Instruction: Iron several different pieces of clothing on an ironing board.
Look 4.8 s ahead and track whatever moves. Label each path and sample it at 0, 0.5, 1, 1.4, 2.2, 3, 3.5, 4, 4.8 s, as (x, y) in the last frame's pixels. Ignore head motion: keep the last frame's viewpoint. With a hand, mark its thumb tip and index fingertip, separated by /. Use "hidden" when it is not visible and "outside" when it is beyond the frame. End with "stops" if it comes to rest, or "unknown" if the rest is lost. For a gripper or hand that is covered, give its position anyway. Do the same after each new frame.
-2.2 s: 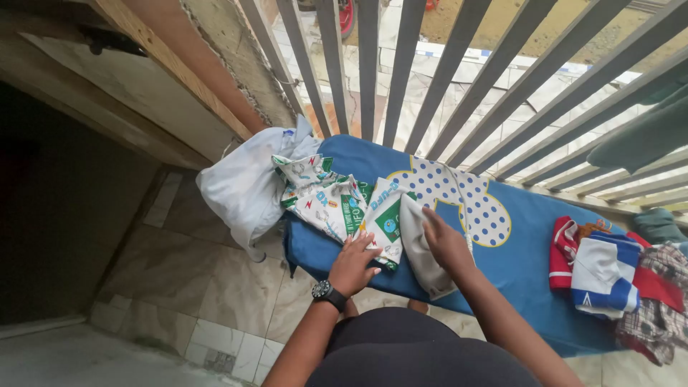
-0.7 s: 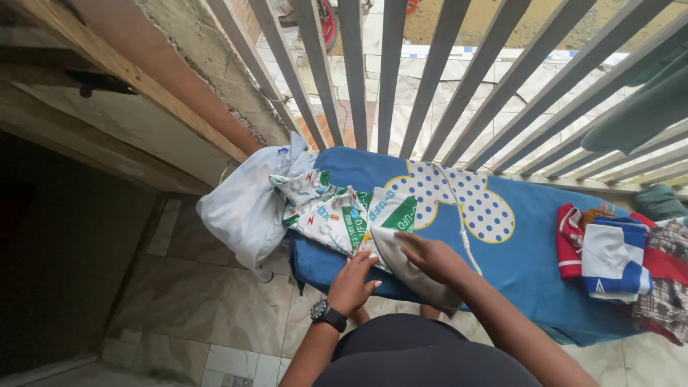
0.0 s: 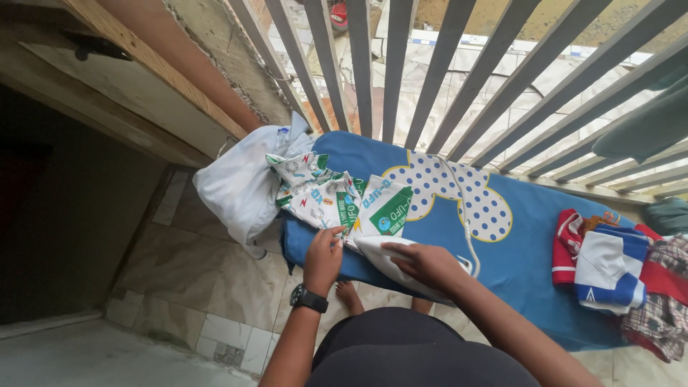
white clothes iron: (403, 266) (408, 255) (441, 255) (462, 247) (484, 241) (386, 242) (389, 220) (375, 244) (364, 246)
white and green printed garment: (342, 203) (342, 202) (352, 206) (350, 199) (359, 206) (350, 202) stops
left hand: (338, 243)/(343, 228) (349, 248)/(353, 235) (397, 269)/(397, 246) (389, 249)/(397, 235) (341, 230)/(346, 220) (363, 234)/(346, 222) (353, 236)/(343, 226) (314, 195)/(312, 191) (327, 178)/(330, 177)
right hand: (395, 264)/(384, 244) (399, 249)/(388, 229) (439, 244)/(437, 224) (464, 232)/(468, 214) (489, 224)/(498, 205) (382, 225)/(386, 205) (389, 192)/(393, 176) (376, 221)/(383, 203) (364, 228)/(370, 209)

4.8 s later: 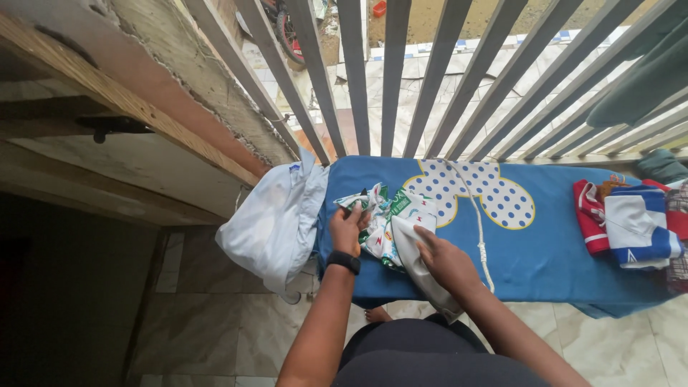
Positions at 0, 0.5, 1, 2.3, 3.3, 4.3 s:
left hand: (359, 205)/(360, 204) (350, 205)/(337, 201) (367, 203)/(370, 197) (364, 202)/(372, 192) (346, 200)/(351, 184) (366, 208)/(371, 196)

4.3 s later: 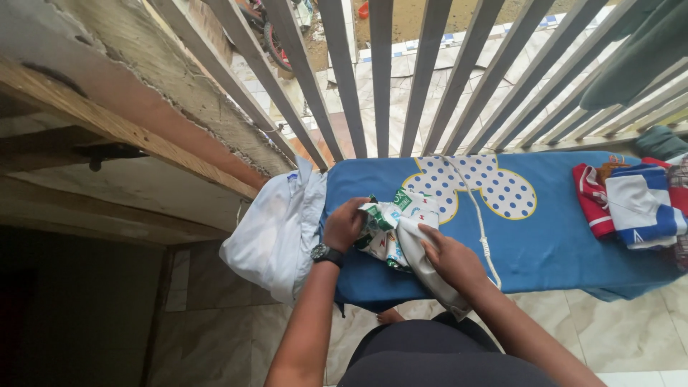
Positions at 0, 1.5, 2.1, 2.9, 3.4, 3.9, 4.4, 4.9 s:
white clothes iron: (429, 263) (495, 236) stops
white and green printed garment: (391, 226) (404, 231) (393, 240) (393, 237) (396, 236) (396, 233) (400, 232) (390, 233)
left hand: (362, 211)/(366, 199) (354, 232)/(358, 214) (357, 224)/(358, 216) (356, 221)/(359, 201) (359, 220)/(360, 206) (363, 219)/(360, 207) (366, 224)/(365, 225) (342, 221)/(336, 214)
right hand: (423, 244)/(422, 225) (503, 190)/(498, 177) (373, 230)/(371, 207) (393, 206)/(394, 197) (386, 209)/(388, 212) (402, 196)/(403, 197) (402, 193)/(404, 194) (375, 214)/(374, 199)

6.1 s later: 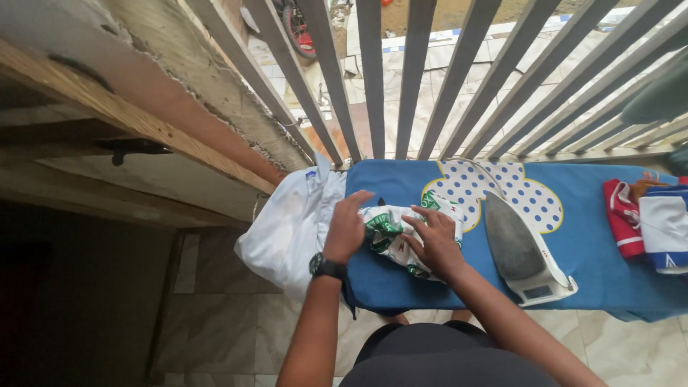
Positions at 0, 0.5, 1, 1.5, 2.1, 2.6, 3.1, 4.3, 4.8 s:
left hand: (356, 216)/(366, 193) (382, 215)/(377, 209) (381, 218)/(365, 215) (385, 215)/(379, 208) (375, 209)/(364, 208) (352, 213)/(359, 199) (362, 211)/(362, 202) (367, 206)/(356, 198) (373, 198)/(366, 188)
right hand: (404, 237)/(404, 217) (415, 237)/(419, 233) (425, 224)/(424, 212) (419, 219)/(412, 213) (418, 215)/(415, 203) (385, 223)/(380, 208) (397, 214)/(396, 207) (392, 219)/(387, 211) (416, 226)/(408, 216)

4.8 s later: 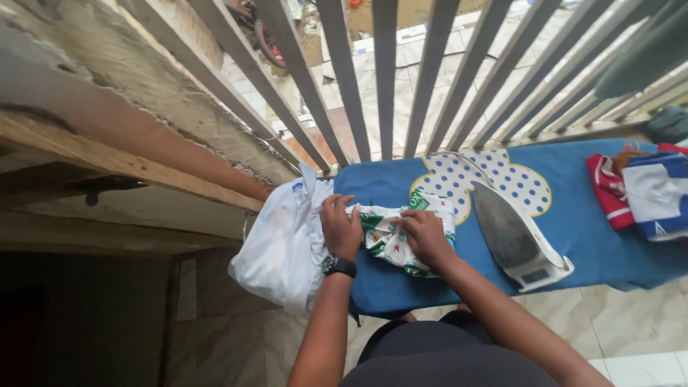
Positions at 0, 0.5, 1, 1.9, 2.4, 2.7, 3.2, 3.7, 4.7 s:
white clothes iron: (516, 238) (516, 238) (516, 238) (503, 237) (540, 225) (521, 233) (440, 256) (421, 223) (445, 240)
white and green printed garment: (403, 233) (406, 240) (414, 239) (410, 234) (425, 233) (412, 234) (397, 238) (403, 247) (413, 240)
left hand: (358, 208)/(351, 199) (369, 224)/(363, 221) (414, 237)/(415, 229) (447, 243)/(447, 225) (418, 239)/(409, 216) (393, 243)/(386, 224) (405, 252)/(389, 245) (405, 255)/(390, 248) (406, 266)/(395, 266)
right hand: (404, 231)/(395, 222) (420, 226)/(419, 211) (540, 213)/(542, 203) (507, 223)/(509, 215) (533, 208)/(538, 208) (512, 222)/(518, 217) (434, 238)/(433, 233) (410, 193)/(404, 181) (439, 226)/(423, 210)

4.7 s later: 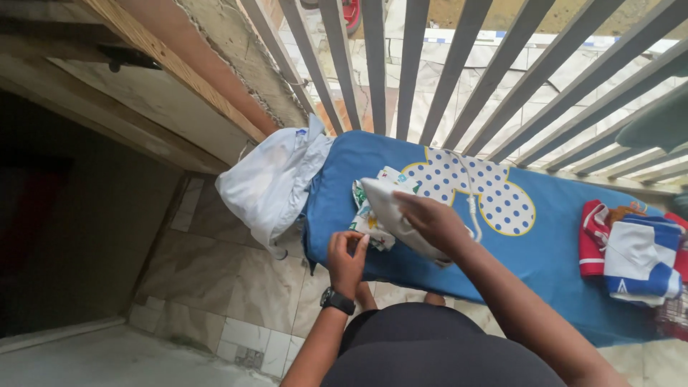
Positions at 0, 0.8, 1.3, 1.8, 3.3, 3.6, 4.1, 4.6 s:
white clothes iron: (402, 219) (405, 219) (407, 222) (387, 242) (416, 209) (424, 201) (439, 216) (481, 256)
white and green printed garment: (376, 213) (383, 220) (380, 220) (386, 205) (382, 211) (383, 209) (385, 209) (390, 210)
left hand: (366, 237)/(356, 234) (389, 258)/(383, 260) (382, 259)/(376, 256) (350, 230)/(342, 224) (392, 246)/(372, 209) (393, 247)/(374, 210) (394, 253)/(376, 213) (384, 255)/(384, 229)
right hand: (407, 210)/(399, 191) (399, 209)/(388, 194) (401, 211)/(392, 196) (376, 236)/(366, 219) (413, 183)/(411, 169) (421, 173)/(420, 162) (439, 188)/(439, 175) (479, 228)/(482, 215)

